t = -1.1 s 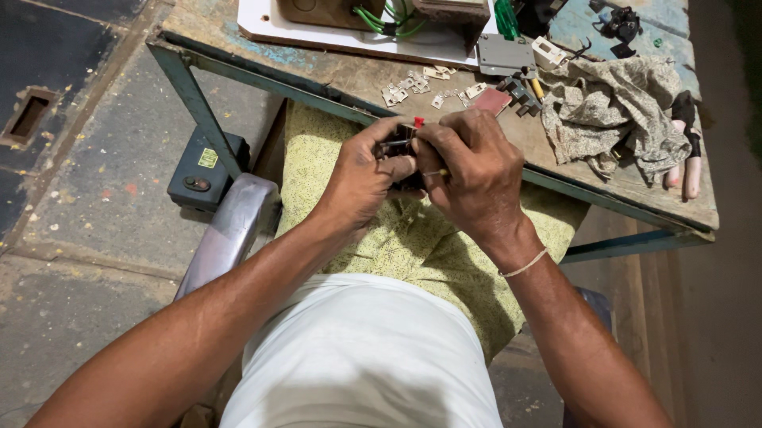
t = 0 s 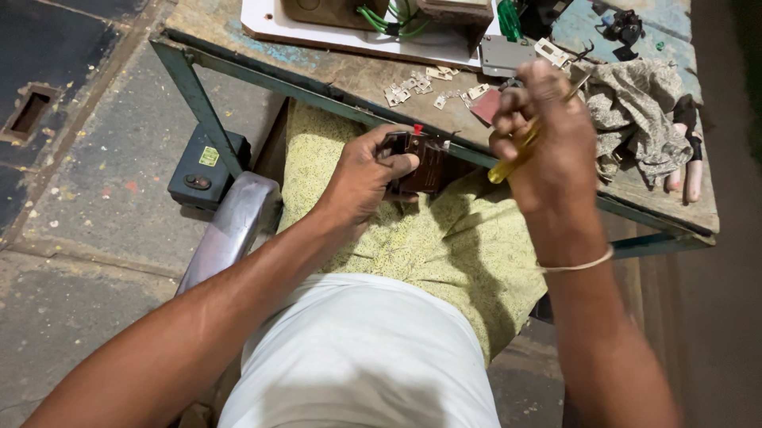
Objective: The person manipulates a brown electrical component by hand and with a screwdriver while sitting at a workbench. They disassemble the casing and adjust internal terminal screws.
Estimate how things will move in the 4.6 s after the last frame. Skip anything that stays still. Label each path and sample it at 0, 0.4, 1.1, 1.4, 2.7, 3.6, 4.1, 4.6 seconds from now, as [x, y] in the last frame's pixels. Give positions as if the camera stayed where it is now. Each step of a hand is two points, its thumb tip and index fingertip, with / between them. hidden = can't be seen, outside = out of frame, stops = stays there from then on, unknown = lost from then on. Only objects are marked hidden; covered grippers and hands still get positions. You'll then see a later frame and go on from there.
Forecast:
brown electrical component with red button: [416, 163] [407, 160] [405, 158] [404, 160] [400, 153] stops
yellow-handled screwdriver: [531, 134] [482, 139] [458, 160] [437, 167] [431, 170] stops
left hand: [418, 159]/[422, 134] [410, 151]/[408, 142] [404, 154]/[403, 128] [410, 151]/[410, 131] [399, 157]/[399, 126] stops
right hand: [530, 71]/[517, 90] [492, 102]/[479, 83] [445, 160]/[433, 134] [433, 179]/[431, 152] [433, 179]/[440, 168] [429, 178]/[438, 165] [426, 184]/[434, 168] [425, 183]/[440, 168]

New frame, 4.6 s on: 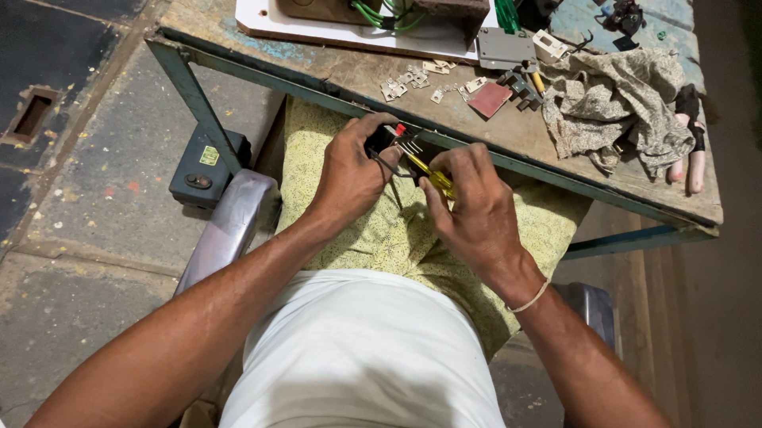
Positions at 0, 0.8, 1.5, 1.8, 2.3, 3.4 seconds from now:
yellow-handled screwdriver: [429, 171] [427, 170] [426, 168] [423, 169] [425, 167] [504, 132]
right hand: [422, 178]/[437, 164] [425, 179]/[433, 166] [425, 173]/[434, 164] [427, 176]/[433, 161] [424, 175]/[432, 169] [496, 131]/[504, 130]

